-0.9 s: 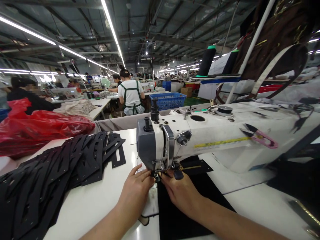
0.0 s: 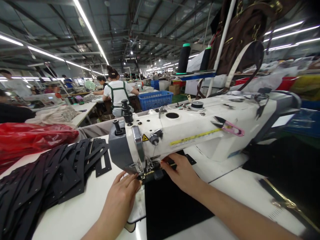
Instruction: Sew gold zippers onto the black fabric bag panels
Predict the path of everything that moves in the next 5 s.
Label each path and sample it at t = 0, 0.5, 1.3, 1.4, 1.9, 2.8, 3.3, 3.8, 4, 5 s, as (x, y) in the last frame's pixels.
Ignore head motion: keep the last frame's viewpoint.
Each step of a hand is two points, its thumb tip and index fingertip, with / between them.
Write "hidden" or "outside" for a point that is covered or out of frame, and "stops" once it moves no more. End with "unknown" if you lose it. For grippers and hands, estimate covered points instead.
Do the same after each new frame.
black fabric panel with gold zipper and trim: (173, 197) (172, 197) (173, 197) (173, 198) (174, 196) (175, 198) (178, 195) (179, 199) (179, 199) (177, 196)
left hand: (137, 183)/(141, 185) (137, 183)/(142, 186) (139, 184)/(142, 186) (139, 185)/(143, 187) (139, 186)/(142, 188) (139, 188)/(144, 190) (139, 188)/(143, 189) (139, 189)/(142, 190) (138, 189)/(143, 190) (140, 185)/(143, 188)
right hand: (162, 161)/(160, 164) (165, 157)/(163, 161) (164, 157)/(164, 163) (164, 157)/(164, 163) (164, 156)/(163, 163) (163, 156)/(164, 166) (152, 181)/(146, 183) (152, 183)/(146, 184) (152, 183)/(148, 186) (151, 181)/(148, 188)

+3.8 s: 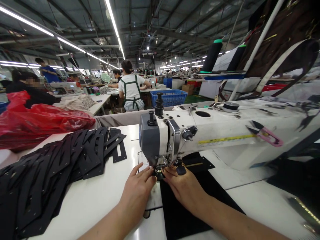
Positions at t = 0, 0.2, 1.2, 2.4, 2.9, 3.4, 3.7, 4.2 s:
black fabric panel with gold zipper and trim: (196, 196) (195, 196) (194, 193) (195, 195) outside hidden hidden hidden
left hand: (155, 179)/(158, 181) (154, 179)/(158, 181) (156, 176)/(158, 179) (152, 181)/(158, 179) outside unknown
right hand: (167, 177)/(162, 176) (167, 176)/(163, 178) (167, 174)/(163, 180) (166, 185)/(166, 167) outside unknown

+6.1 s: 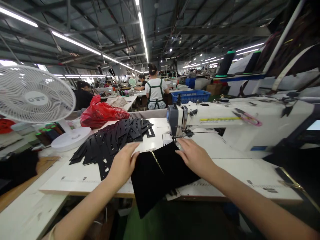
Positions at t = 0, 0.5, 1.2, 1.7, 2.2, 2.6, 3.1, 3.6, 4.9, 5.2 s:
black fabric panel with gold zipper and trim: (160, 170) (163, 169) (162, 170) (162, 171) (159, 168) (159, 167) (159, 165) (161, 175) (150, 190) (150, 191)
left hand: (146, 155)/(145, 147) (142, 195)/(155, 185) (155, 206)/(162, 183) (155, 198)/(164, 185) (158, 188)/(164, 178) (157, 171)/(154, 153) (155, 173)/(152, 154) (156, 174)/(154, 156) (143, 170)/(148, 171) (143, 168)/(147, 171)
right hand: (176, 150)/(171, 145) (178, 198)/(172, 168) (178, 194)/(170, 169) (180, 194)/(168, 177) (172, 176)/(167, 170) (164, 161)/(159, 150) (165, 162)/(160, 149) (166, 166)/(159, 156) (154, 170)/(154, 169) (153, 168)/(156, 177)

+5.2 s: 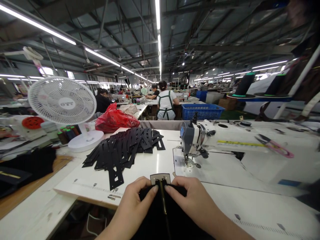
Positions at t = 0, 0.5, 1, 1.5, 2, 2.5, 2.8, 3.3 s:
black fabric panel with gold zipper and trim: (164, 213) (158, 213) (146, 212) (159, 210) (162, 202) (165, 161) (163, 186) (164, 190)
left hand: (158, 186)/(160, 190) (154, 188)/(156, 188) (143, 185)/(147, 187) (149, 184)/(151, 192) (151, 170)/(149, 180) (146, 157)/(151, 155) (150, 208)/(155, 199) unknown
right hand: (167, 187)/(170, 198) (162, 189)/(157, 178) unknown

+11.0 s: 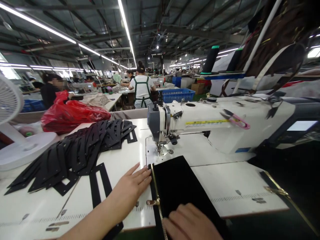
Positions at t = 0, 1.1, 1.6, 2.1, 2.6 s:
black fabric panel with gold zipper: (180, 197) (180, 178) (176, 177) hidden hidden
black slotted zipper trim strip: (104, 197) (104, 197) (109, 206) (108, 216) (112, 206)
left hand: (147, 186)/(156, 178) (171, 203)/(163, 159) outside/(108, 189) (90, 231)/(98, 202) (90, 203)/(102, 190)

